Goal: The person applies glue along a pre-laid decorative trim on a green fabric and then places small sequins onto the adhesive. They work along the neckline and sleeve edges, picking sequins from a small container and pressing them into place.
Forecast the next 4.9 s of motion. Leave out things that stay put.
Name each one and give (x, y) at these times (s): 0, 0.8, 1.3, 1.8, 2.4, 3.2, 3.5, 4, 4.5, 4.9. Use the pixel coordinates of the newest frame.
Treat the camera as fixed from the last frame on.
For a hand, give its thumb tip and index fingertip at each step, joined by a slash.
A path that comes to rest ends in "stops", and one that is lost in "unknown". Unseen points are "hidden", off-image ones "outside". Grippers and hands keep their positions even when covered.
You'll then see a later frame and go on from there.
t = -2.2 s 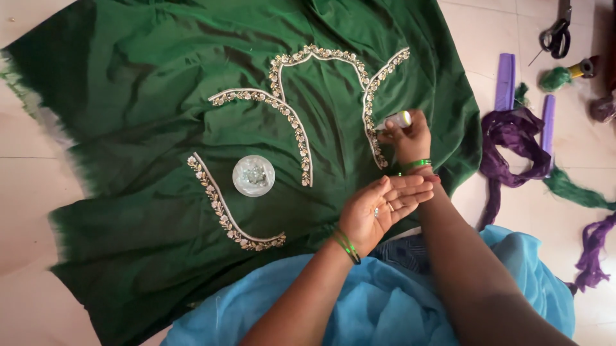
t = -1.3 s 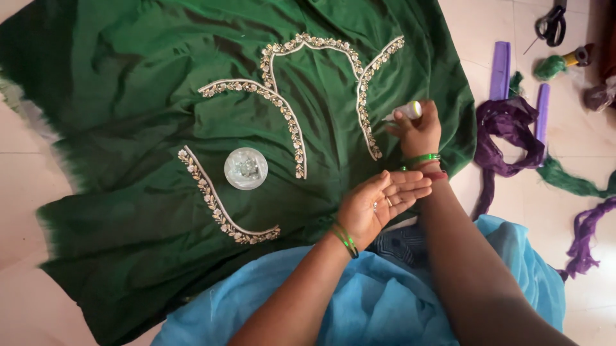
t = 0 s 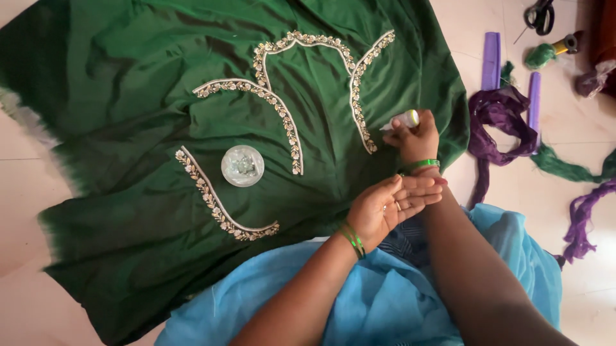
small glue bottle with yellow end: (404, 120) (387, 135) (401, 125) (401, 206) stops
bunch of small silver sequins: (384, 208) (387, 209) (384, 207) (331, 189) (309, 180) hidden hidden hidden hidden hidden
left hand: (397, 175)/(432, 184) (399, 178)/(429, 180) (395, 176)/(428, 183) (311, 144)/(362, 141) (287, 136)/(334, 127) (327, 151)/(338, 151) (319, 150)/(336, 149) (320, 143)/(339, 144) (321, 143)/(340, 144) (315, 140)/(337, 144)
right hand: (395, 120)/(406, 117) (379, 136)/(388, 132) (391, 129)/(403, 118) (409, 193)/(404, 186) (317, 177)/(310, 169) (344, 155)/(336, 148) (369, 123)/(365, 119) (353, 133)/(347, 128) (356, 133)/(344, 125) (360, 133)/(346, 127)

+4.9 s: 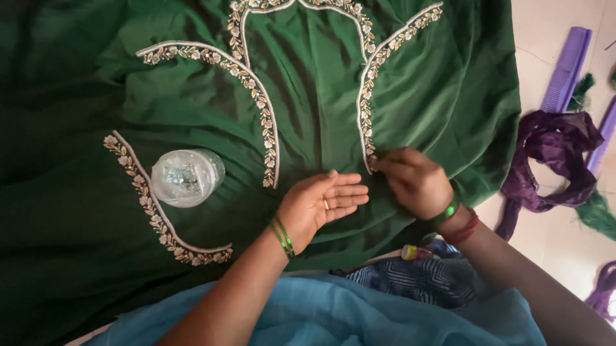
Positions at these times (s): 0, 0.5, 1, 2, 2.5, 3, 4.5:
bunch of small silver sequins: hidden (321, 207) (317, 209) (307, 212) (303, 214) hidden hidden
left hand: (330, 170)/(358, 179) (298, 151)/(359, 166) (327, 170)/(356, 176) (323, 174)/(351, 183) (318, 175)/(347, 183) (323, 178)/(350, 188) (282, 158)/(345, 168)
right hand: (391, 173)/(375, 162) (338, 213)/(328, 200) (350, 195)/(348, 187) (357, 194)/(352, 182) (375, 148)/(376, 141) (365, 154)/(364, 146) (321, 219)/(313, 209)

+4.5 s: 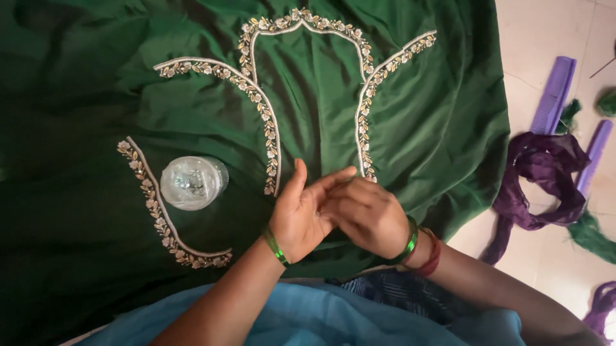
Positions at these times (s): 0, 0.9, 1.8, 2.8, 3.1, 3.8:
left hand: (297, 160)/(356, 171) (325, 180)/(354, 186) (326, 183)/(354, 189) (324, 183)/(356, 192) (301, 164)/(349, 176) (312, 167)/(355, 181)
right hand: (333, 219)/(326, 208) (364, 198)/(357, 187) (374, 142)/(374, 136) (376, 150)/(364, 141) (352, 198)/(337, 185) (388, 134)/(391, 125)

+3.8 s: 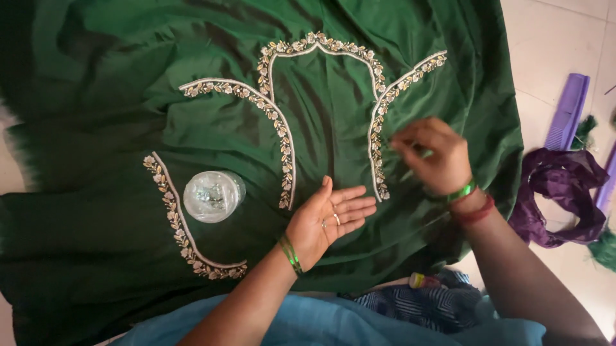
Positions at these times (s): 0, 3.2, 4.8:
bunch of small silver sequins: (323, 225) (348, 206) hidden
left hand: (324, 178)/(366, 191) (341, 148)/(392, 162) (369, 171)/(373, 171)

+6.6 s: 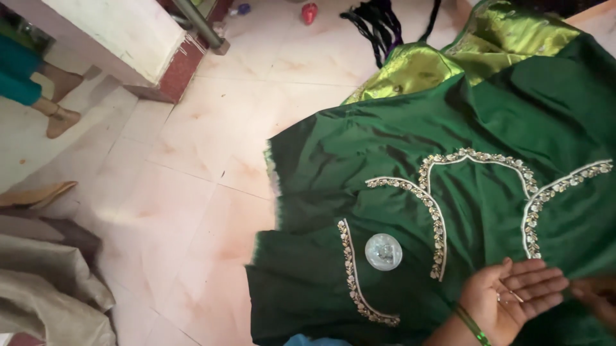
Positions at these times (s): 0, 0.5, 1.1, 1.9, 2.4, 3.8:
bunch of small silver sequins: (501, 298) (471, 274) (440, 248) (440, 241) (441, 243) (451, 245)
left hand: (508, 260)/(539, 273) (507, 255)/(540, 263) (445, 218)/(473, 223) (446, 212)/(472, 216) (448, 215)/(474, 220) (454, 212)/(480, 219)
right hand: (571, 289)/(568, 293) (592, 291)/(585, 283) (550, 184)/(553, 179) (514, 194)/(510, 187) (516, 192)/(512, 183) (509, 195)/(511, 186)

